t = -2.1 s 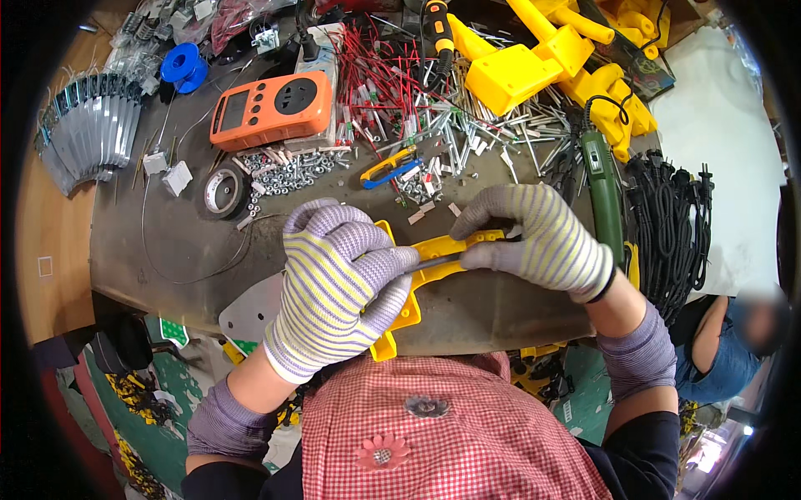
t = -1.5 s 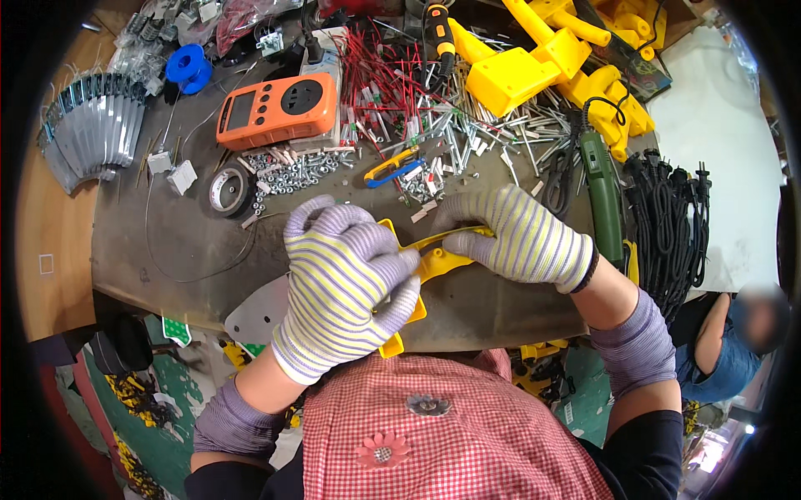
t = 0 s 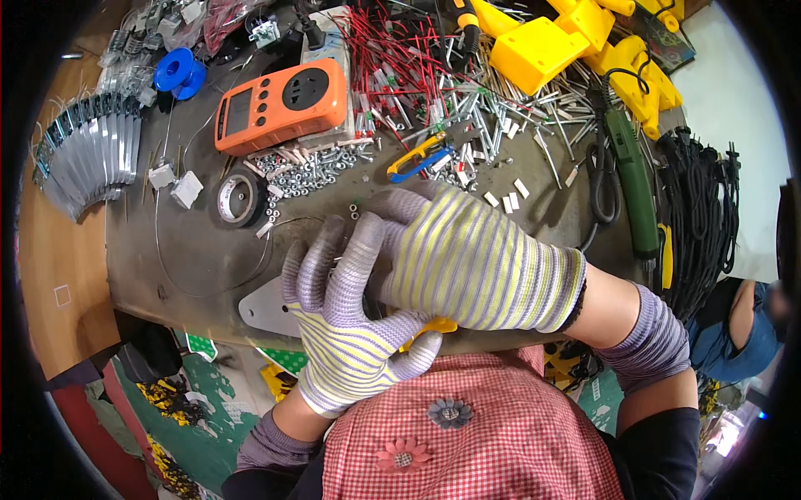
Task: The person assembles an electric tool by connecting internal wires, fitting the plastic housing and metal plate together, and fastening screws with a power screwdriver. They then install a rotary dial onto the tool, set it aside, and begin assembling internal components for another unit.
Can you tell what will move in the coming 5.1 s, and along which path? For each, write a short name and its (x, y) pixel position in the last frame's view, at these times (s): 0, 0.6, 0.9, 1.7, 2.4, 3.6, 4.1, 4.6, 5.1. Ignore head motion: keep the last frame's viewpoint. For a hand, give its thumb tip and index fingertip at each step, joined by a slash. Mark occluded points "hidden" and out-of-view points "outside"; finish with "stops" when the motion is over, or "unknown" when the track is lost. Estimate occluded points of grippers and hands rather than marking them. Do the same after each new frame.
yellow tool housing with metal heating plate: (419, 327) (419, 276) (404, 243) (418, 268) (426, 262) (289, 297) (286, 303) (346, 298) (346, 298)
yellow housing cover: (630, 82) (630, 82) (630, 82) (618, 84) (734, 201) (437, 272) (428, 276) (408, 277) (489, 256)
left hand: (433, 328)/(417, 298) (432, 330)/(441, 291) (430, 333)/(429, 298) (421, 328)/(426, 298) (428, 326)/(436, 287) (428, 354)/(444, 254) (432, 354)/(433, 250) (454, 391)/(428, 251) (509, 328)/(519, 200)
right hand: (408, 305)/(392, 280) (474, 245)/(442, 220) (440, 308)/(430, 274) (624, 60)/(613, 51) (714, 219)/(683, 155) (490, 273)/(483, 229) (476, 205)/(481, 200) (449, 234)/(461, 213) (559, 121)/(556, 107)

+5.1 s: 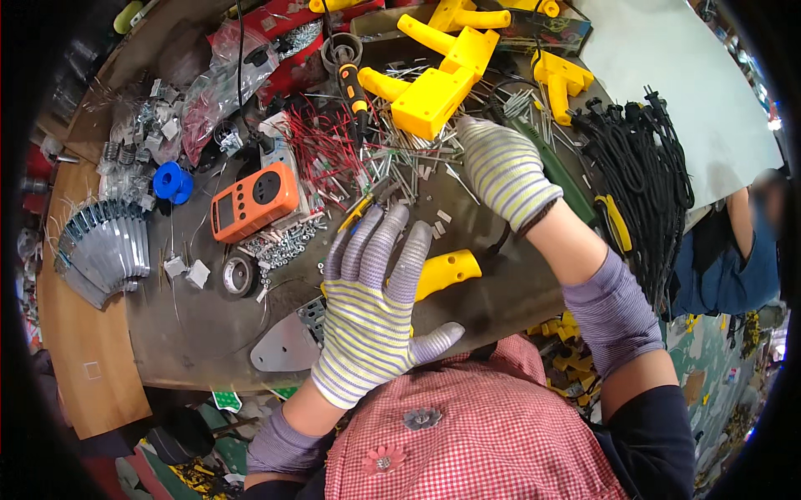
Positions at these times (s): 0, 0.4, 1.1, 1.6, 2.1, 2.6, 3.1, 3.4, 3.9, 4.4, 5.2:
yellow housing cover: (428, 276) (424, 278) (365, 311) stops
blue and yellow snips: (357, 212) (357, 212) (357, 212) (359, 213) (362, 214) (364, 215) (248, 171) (206, 233) stops
bunch of red wires with indicator lights: (325, 147) (325, 147) (325, 147) (325, 147) (325, 147) (325, 147) (325, 147) (309, 128) (310, 128) (328, 117) (333, 136)
black and orange soldering iron: (354, 92) (354, 92) (354, 92) (354, 92) (354, 92) (354, 92) (354, 92) (354, 92) (377, 77) (385, 69) (343, 91)
yellow housing shell with handle: (428, 102) (428, 102) (428, 102) (428, 102) (428, 102) (428, 102) (428, 102) (428, 102) (431, 99) (455, 88) (442, 96)
long silver screw: hidden hidden (374, 214) (373, 257) (373, 261) (373, 264) stops
left hand: (458, 327)/(420, 225) (449, 320)/(417, 234) (374, 237)/(368, 232) (366, 242)/(379, 236) (408, 258)/(422, 235) (353, 236)/(339, 217) (224, 187)/(221, 181) (190, 221)/(186, 224) (212, 202)/(203, 185) (335, 181)/(335, 177) (302, 221)/(308, 207)
right hand: (466, 150)/(461, 138) (467, 166)/(461, 154) (401, 246)/(392, 202) (449, 325)/(437, 312) (451, 328)/(435, 311) (424, 303)/(411, 287) (380, 240)/(350, 232) (335, 191)/(309, 176) (341, 159)/(325, 149) (363, 115)/(345, 104) (381, 167)/(352, 154)

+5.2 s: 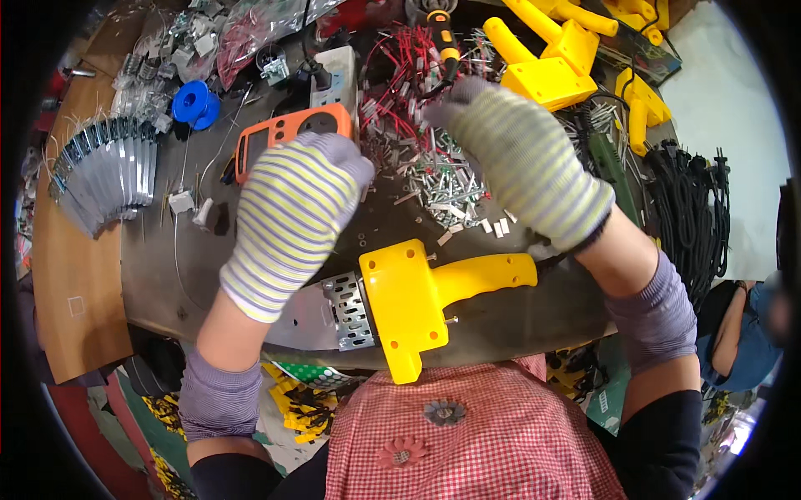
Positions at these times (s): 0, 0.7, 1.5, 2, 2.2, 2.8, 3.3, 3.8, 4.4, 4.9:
left hand: (358, 178)/(369, 162) (371, 241)/(372, 225) (393, 211)/(389, 197) (359, 273)/(347, 247) (380, 328)/(375, 316) (407, 318)/(401, 302) (427, 343)/(425, 318) (416, 306)/(432, 285) (469, 223)/(476, 209) (494, 273)/(516, 258)
right hand: (463, 140)/(435, 115) (427, 187)/(411, 170) (447, 239)/(435, 221) (428, 272)/(428, 252) (431, 274)/(429, 254) (446, 272)/(444, 237) (490, 300)/(505, 255) (555, 291)/(574, 257) (527, 311)/(515, 293) (527, 325)/(512, 305)

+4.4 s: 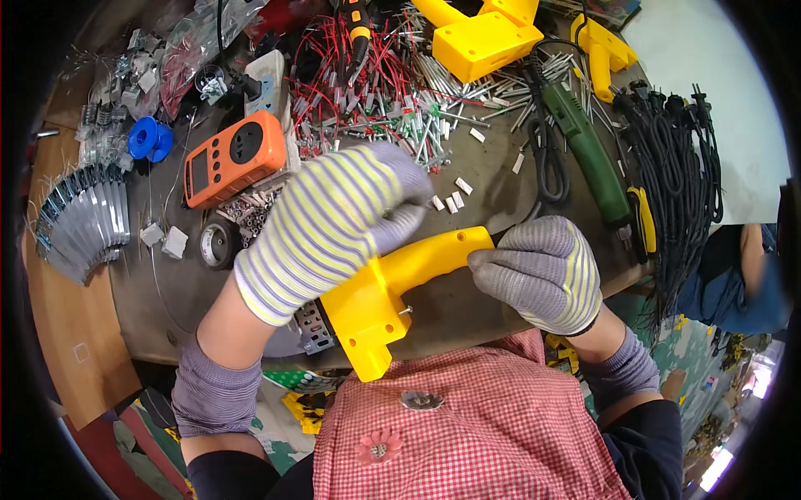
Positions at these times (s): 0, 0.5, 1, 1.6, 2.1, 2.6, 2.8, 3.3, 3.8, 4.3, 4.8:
yellow tool housing with metal heating plate: (315, 326) (315, 326) (296, 303) (310, 308) (315, 306) (314, 309) (312, 308) (245, 336) (335, 352) (338, 362) (333, 374)
yellow housing cover: (369, 302) (369, 302) (468, 252) (346, 271) (351, 268) (349, 268) (348, 268) (389, 308) (382, 308) (389, 305) (390, 306)
green power screwdriver: (588, 155) (588, 155) (583, 132) (668, 358) (633, 381) (654, 352) (653, 356) (616, 393) outside outside outside
long silver screw: (405, 310) (405, 310) (405, 310) (405, 310) (405, 310) (405, 310) (405, 310) (405, 310) (429, 313) stops
left hand: (405, 206)/(410, 190) (444, 253)/(468, 233) (459, 283)/(459, 226) (473, 275)/(462, 230) (467, 274)/(456, 232) (472, 275)/(459, 231) (473, 277)/(458, 234) (386, 255)/(346, 211) (366, 292)/(332, 244) (379, 308)/(345, 241) (378, 304)/(346, 244)
right hand: (492, 289)/(470, 272) (495, 303)/(472, 284) (589, 172)/(606, 125) (666, 374)/(633, 193) (600, 402)/(589, 287) (600, 341)/(612, 216) (590, 346)/(592, 247) (624, 374)/(585, 174) outside/(531, 465) (528, 495)/(479, 449) outside/(426, 485)

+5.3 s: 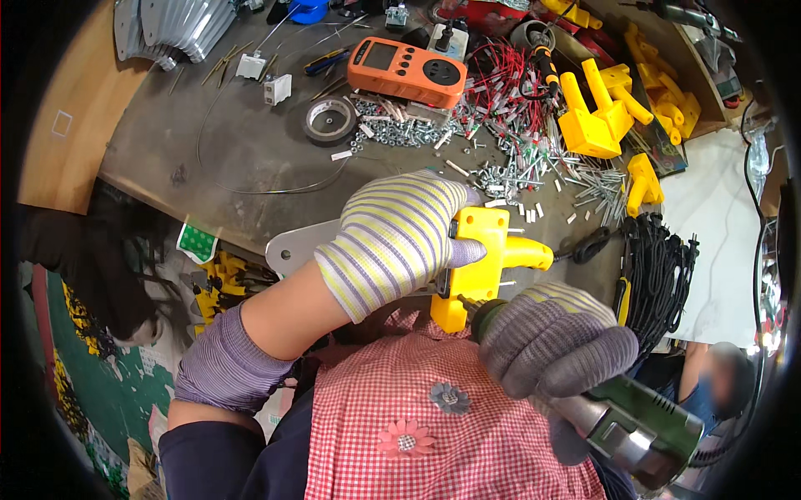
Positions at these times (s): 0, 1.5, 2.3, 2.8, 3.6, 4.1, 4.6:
yellow tool housing with metal heating plate: (307, 249) (316, 286) (432, 264) (418, 259) (332, 247) (414, 269) (414, 269)
yellow housing cover: (482, 260) (490, 293) (478, 279) (471, 280) (474, 293) (461, 284) (461, 284)
green power screwdriver: (595, 400) (638, 359) (648, 302) (613, 291) (610, 292) (593, 280) (593, 276)
long silver screw: (516, 230) hidden (524, 259) (513, 261) hidden hidden hidden
long silver screw: (507, 284) hidden (512, 309) (510, 311) (507, 316) stops
left hand: (474, 254)/(463, 211) (475, 302)/(485, 246) (468, 278)/(473, 228) (465, 279)/(461, 220) (460, 302)/(509, 256) (461, 243)/(472, 191) (403, 170)/(394, 167)
right hand: (548, 444)/(534, 387) (647, 378)/(617, 357) (722, 326)/(713, 287) (669, 299)/(654, 275) (663, 297)/(650, 274) (649, 275)/(631, 256) (649, 271)/(631, 254)

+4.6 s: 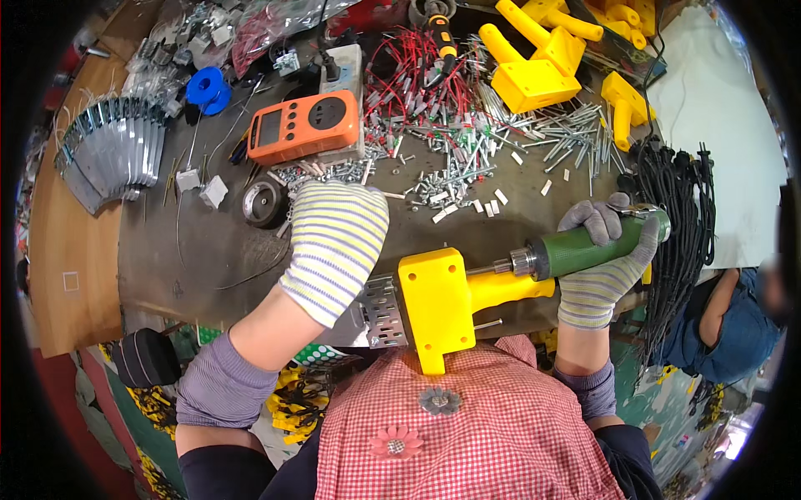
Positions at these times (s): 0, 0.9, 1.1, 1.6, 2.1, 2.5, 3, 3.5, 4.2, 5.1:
yellow tool housing with metal heating plate: (383, 311) (392, 320) (392, 320) (394, 320) (391, 319) (393, 318) (381, 320) (389, 311) (400, 298) (403, 301)
yellow housing cover: (438, 304) (442, 304) (442, 303) (442, 304) (442, 302) (442, 302) (430, 300) (438, 301) (462, 288) (463, 293)
green power screwdriver: (588, 246) (588, 248) (585, 243) (584, 241) (581, 237) (582, 239) (617, 298) (596, 302) stops
left hand: (353, 208)/(343, 209) (387, 296)/(375, 289) (384, 297)/(375, 290) (383, 298)/(384, 281) (385, 296)/(386, 279) (383, 292)/(387, 279) (374, 291)/(377, 278) (372, 285)/(370, 275) (361, 193)/(351, 189) (410, 352)/(401, 338)
right hand: (656, 218)/(626, 207) (657, 215)/(628, 205) (652, 210)/(622, 202) (651, 204)/(621, 200) (651, 200)/(619, 194) (649, 206)/(626, 199) (686, 280)/(666, 266) (671, 283)/(646, 268) (664, 279)/(641, 264) (663, 271)/(642, 257)

